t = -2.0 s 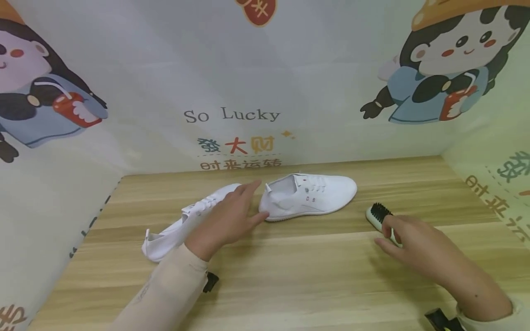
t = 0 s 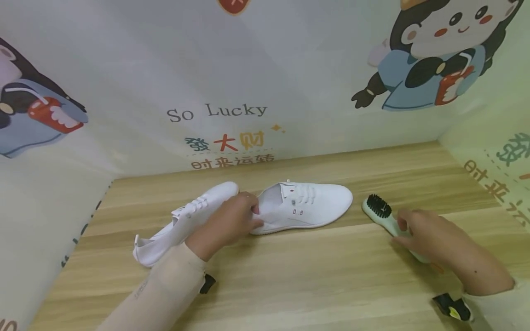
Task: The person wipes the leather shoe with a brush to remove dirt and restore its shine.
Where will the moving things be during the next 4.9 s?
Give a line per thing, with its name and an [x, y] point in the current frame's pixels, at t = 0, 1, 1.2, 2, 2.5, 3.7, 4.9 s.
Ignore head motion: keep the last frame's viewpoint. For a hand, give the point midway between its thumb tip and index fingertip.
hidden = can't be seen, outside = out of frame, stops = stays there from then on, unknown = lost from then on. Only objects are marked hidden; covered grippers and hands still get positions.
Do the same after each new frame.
white leather shoe: [300, 207] [303, 224] [303, 230] [306, 245] [301, 240] [303, 244] [308, 246]
pale green shoe brush: [394, 227] [397, 228] [398, 231] [397, 223] [389, 207] [376, 204] [364, 209]
left hand: [254, 217] [250, 234] [249, 240] [251, 252] [249, 239] [254, 236] [261, 232]
right hand: [380, 231] [382, 228] [382, 228] [384, 226] [376, 211] [368, 209] [353, 214]

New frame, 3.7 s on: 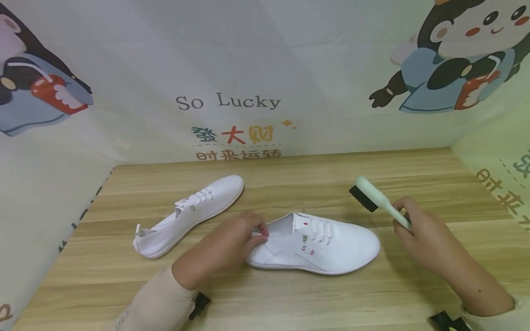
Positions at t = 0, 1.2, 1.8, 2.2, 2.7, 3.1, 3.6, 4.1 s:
pale green shoe brush: [391, 209] [379, 214] [379, 209] [338, 234] [312, 248] [317, 249] [338, 246] [348, 244]
left hand: [260, 234] [267, 230] [267, 249] [263, 257] stops
right hand: [378, 212] [362, 216] [366, 210] [325, 228] [295, 246] [302, 247] [319, 239] [329, 236]

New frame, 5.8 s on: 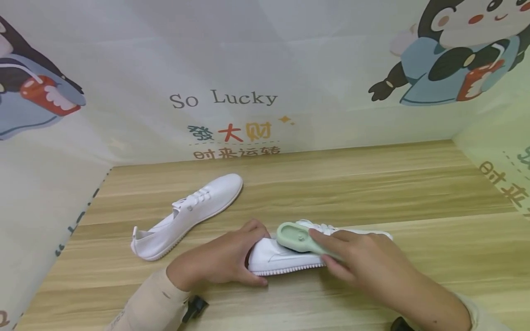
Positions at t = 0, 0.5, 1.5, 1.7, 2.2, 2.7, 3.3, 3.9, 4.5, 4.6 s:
pale green shoe brush: [320, 246] [331, 247] [342, 243] [329, 245] [313, 246] [311, 246] [341, 241] [316, 247] [305, 251] [309, 251]
right hand: [306, 240] [318, 239] [329, 235] [317, 238] [304, 246] [304, 247] [329, 238] [309, 246] [299, 251] [301, 249]

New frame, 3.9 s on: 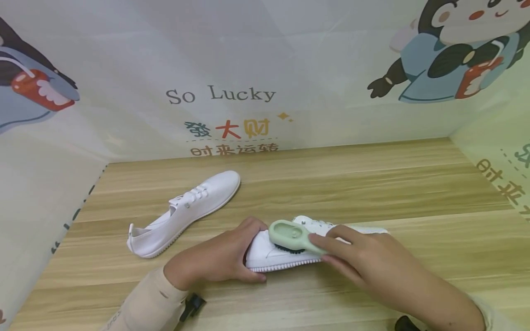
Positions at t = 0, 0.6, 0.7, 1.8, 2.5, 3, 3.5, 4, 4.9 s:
pale green shoe brush: [314, 245] [303, 249] [307, 249] [337, 241] [300, 254] [313, 250] [337, 246] [351, 237] [299, 251]
right hand: [307, 244] [297, 249] [299, 247] [333, 241] [295, 251] [308, 250] [336, 248] [346, 240] [296, 249]

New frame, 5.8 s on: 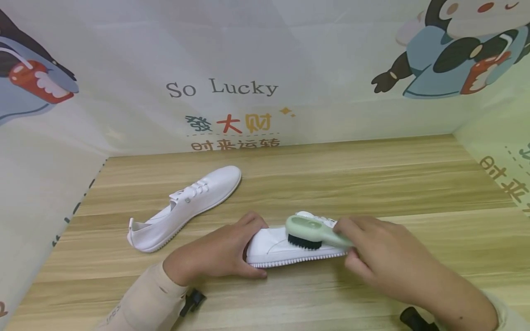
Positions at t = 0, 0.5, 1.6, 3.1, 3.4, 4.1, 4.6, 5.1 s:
white leather shoe: [315, 241] [314, 240] [308, 247] [295, 227] [296, 228] [299, 232] stops
pale green shoe brush: [333, 238] [336, 236] [347, 238] [363, 213] [364, 212] [374, 210] [366, 217] [368, 227]
left hand: [262, 249] [262, 249] [264, 258] [246, 248] [246, 251] [247, 253] stops
right hand: [333, 238] [319, 226] [333, 233] [346, 209] [348, 207] [355, 204] [349, 215] [348, 221]

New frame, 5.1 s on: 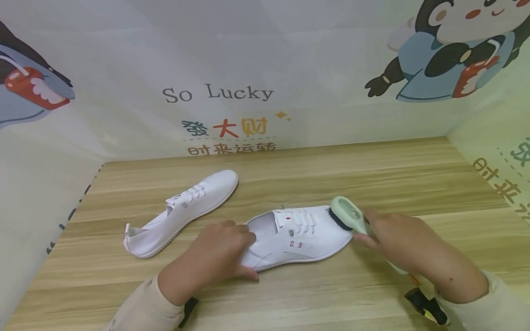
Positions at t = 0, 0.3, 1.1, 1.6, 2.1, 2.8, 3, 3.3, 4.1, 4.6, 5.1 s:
pale green shoe brush: [364, 229] [365, 227] [364, 232] [368, 232] [368, 230] [359, 239] [363, 235] [368, 231] [371, 228] [359, 236] [359, 239]
right hand: [344, 223] [345, 223] [341, 226] [346, 223] [346, 225] [337, 235] [341, 229] [346, 224] [349, 223] [338, 230] [338, 237]

